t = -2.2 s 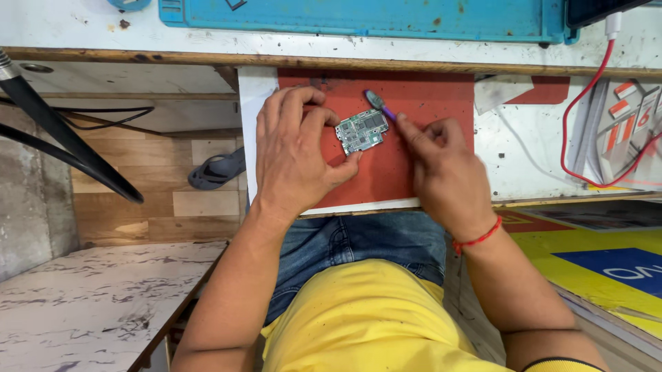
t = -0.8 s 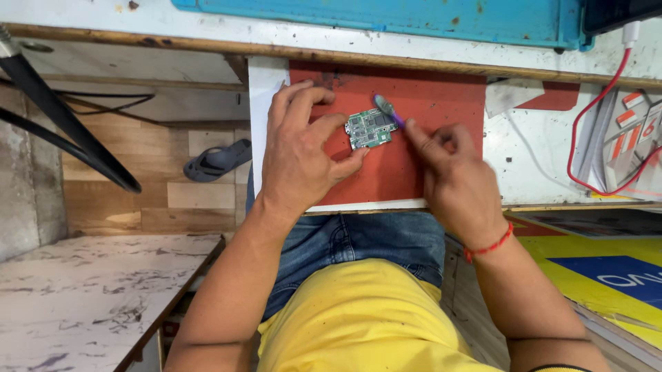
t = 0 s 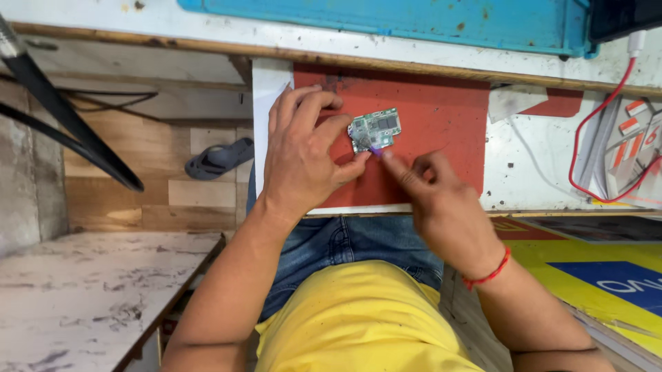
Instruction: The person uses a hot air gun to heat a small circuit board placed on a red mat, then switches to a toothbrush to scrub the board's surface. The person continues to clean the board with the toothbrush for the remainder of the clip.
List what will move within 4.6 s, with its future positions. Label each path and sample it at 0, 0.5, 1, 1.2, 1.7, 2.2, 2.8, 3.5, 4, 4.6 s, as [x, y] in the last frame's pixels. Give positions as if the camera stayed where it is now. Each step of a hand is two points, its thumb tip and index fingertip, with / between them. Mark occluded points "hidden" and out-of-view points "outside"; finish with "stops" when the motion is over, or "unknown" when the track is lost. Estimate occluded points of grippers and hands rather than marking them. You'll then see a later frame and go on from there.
purple toothbrush: [374, 151] [386, 146] [387, 148] [369, 160] [377, 160] [370, 159] [398, 134] [395, 123] [392, 139] [379, 142]
small green circuit board: [374, 130] [377, 135] [373, 141] [370, 145] [373, 139] [370, 141] [372, 140] [378, 133] [370, 149] [370, 149]
left hand: [360, 161]/[347, 126] [363, 160]/[350, 122] [363, 170]/[344, 131] [361, 170]/[342, 133] [360, 165]/[343, 134] [357, 164]/[338, 135] [361, 162]/[343, 125] [384, 166]/[365, 130] outside/[508, 359] [410, 191]/[388, 139]
right hand: [420, 186]/[389, 150] [424, 184]/[394, 146] [422, 190]/[396, 152] [416, 195]/[388, 156] [424, 190]/[394, 155] [409, 189]/[386, 154] [423, 178]/[405, 143] [428, 164]/[405, 132] [424, 171]/[399, 143] [408, 193]/[392, 152]

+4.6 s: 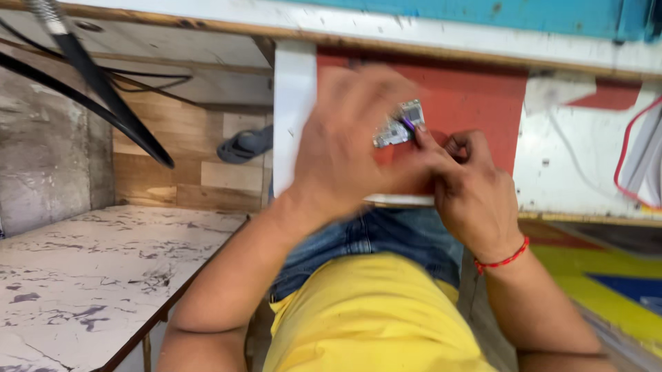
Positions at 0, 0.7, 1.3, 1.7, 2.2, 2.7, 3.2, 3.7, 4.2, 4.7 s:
purple toothbrush: [409, 124] [395, 143] [417, 116] [425, 112] [398, 120] [398, 132] [417, 140] [408, 147] [408, 141] [426, 142]
left hand: [437, 172]/[419, 113] [385, 148]/[369, 102] [385, 152]/[367, 108] [385, 151]/[368, 109] [386, 150]/[368, 96] [385, 152]/[372, 98] [391, 154]/[382, 109] [386, 152]/[373, 110] [387, 151]/[363, 110] [387, 150]/[362, 114]
right hand: [434, 180]/[421, 135] [451, 175]/[419, 137] [448, 165]/[426, 126] [454, 167]/[427, 129] [440, 172]/[412, 130] [439, 181]/[411, 140] [461, 173]/[435, 133] [455, 183]/[427, 146] [447, 178]/[422, 138] [452, 177]/[432, 131]

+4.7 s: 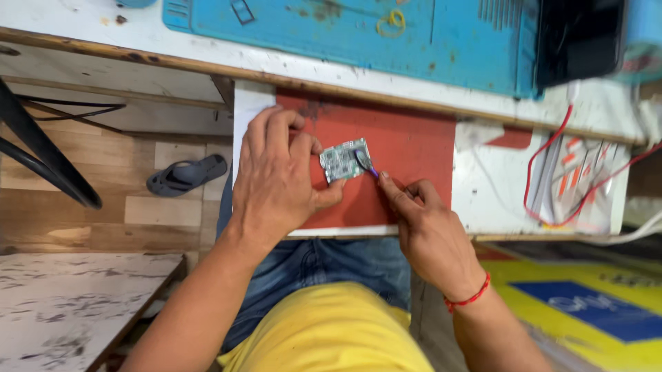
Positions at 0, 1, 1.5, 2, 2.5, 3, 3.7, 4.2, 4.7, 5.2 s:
purple toothbrush: [373, 172] [372, 151] [384, 146] [376, 140] [372, 144] [368, 143] [374, 144] [361, 155] [362, 163] [358, 166]
small green circuit board: [345, 160] [352, 156] [353, 156] [346, 154] [347, 155] [342, 154] [341, 156] [341, 157] [343, 155] [335, 150]
left hand: [339, 181]/[313, 149] [343, 180]/[320, 150] [346, 179]/[325, 148] [338, 177]/[316, 151] [338, 179]/[316, 152] [335, 180]/[313, 151] [336, 181]/[313, 152] [334, 182]/[313, 152] [333, 182]/[314, 150] [324, 178]/[315, 147]
right hand: [400, 202]/[378, 162] [404, 199]/[376, 163] [408, 191]/[387, 157] [402, 186]/[377, 156] [400, 189]/[376, 157] [395, 186]/[373, 153] [400, 193]/[378, 159] [393, 190]/[370, 157] [402, 198]/[377, 163] [401, 204]/[372, 170]

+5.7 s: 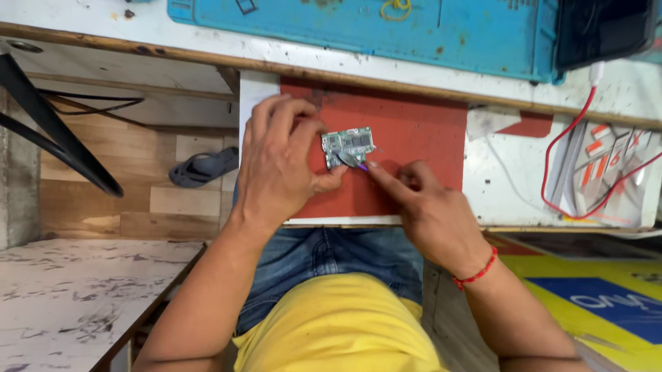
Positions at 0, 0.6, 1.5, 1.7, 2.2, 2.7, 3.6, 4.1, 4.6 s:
purple toothbrush: [361, 165] [397, 134] [365, 151] [351, 162] [351, 163] [357, 153] [380, 175] [360, 151] [354, 154]
small green circuit board: [348, 147] [349, 148] [352, 143] [351, 145] [346, 145] [352, 145] [331, 181] [331, 181] [363, 136]
left hand: [337, 175]/[321, 138] [345, 174]/[322, 144] [345, 174]/[317, 157] [343, 175]/[317, 151] [342, 175]/[322, 142] [346, 176]/[328, 140] [358, 248]/[299, 186] [429, 235]/[391, 153] [345, 172]/[330, 134]
right hand: [416, 199]/[381, 160] [419, 180]/[396, 137] [401, 185]/[372, 152] [392, 189]/[366, 154] [397, 190]/[366, 157] [396, 184]/[371, 151] [400, 189]/[376, 162] [387, 169]/[372, 141] [401, 184]/[371, 150]

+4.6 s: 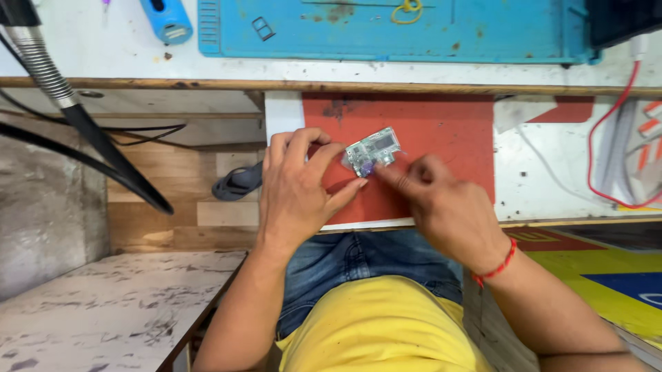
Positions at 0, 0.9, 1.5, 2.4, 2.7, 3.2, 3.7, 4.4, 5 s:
purple toothbrush: [368, 166] [372, 176] [388, 157] [380, 170] [392, 151] [392, 158] [367, 179] [373, 175] [387, 163]
small green circuit board: [372, 151] [369, 163] [365, 163] stops
right hand: [417, 193]/[385, 162] [420, 196]/[393, 162] [421, 200]/[391, 165] [425, 201]/[391, 168] [419, 196]/[390, 163] [434, 200]/[400, 164] [419, 202]/[385, 169] [423, 196]/[392, 165] [425, 198]/[393, 166]

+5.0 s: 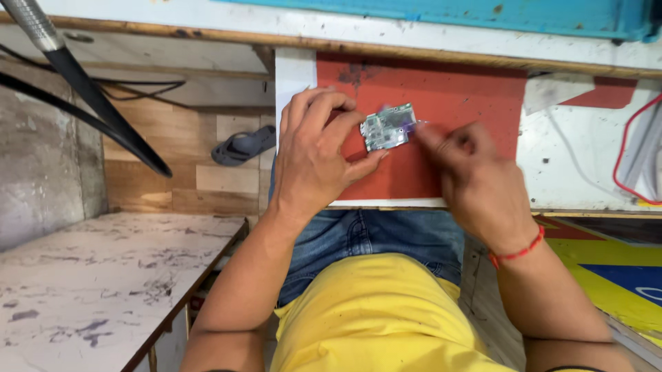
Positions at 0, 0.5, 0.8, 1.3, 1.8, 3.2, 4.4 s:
purple toothbrush: [410, 128] [413, 116] [410, 119] [403, 131] [402, 137] [395, 138] [402, 132]
left hand: [376, 153]/[358, 117] [380, 154]/[363, 118] [381, 153]/[363, 119] [378, 155]/[361, 121] [378, 155]/[361, 122] [380, 155]/[359, 104] [380, 160]/[357, 128]

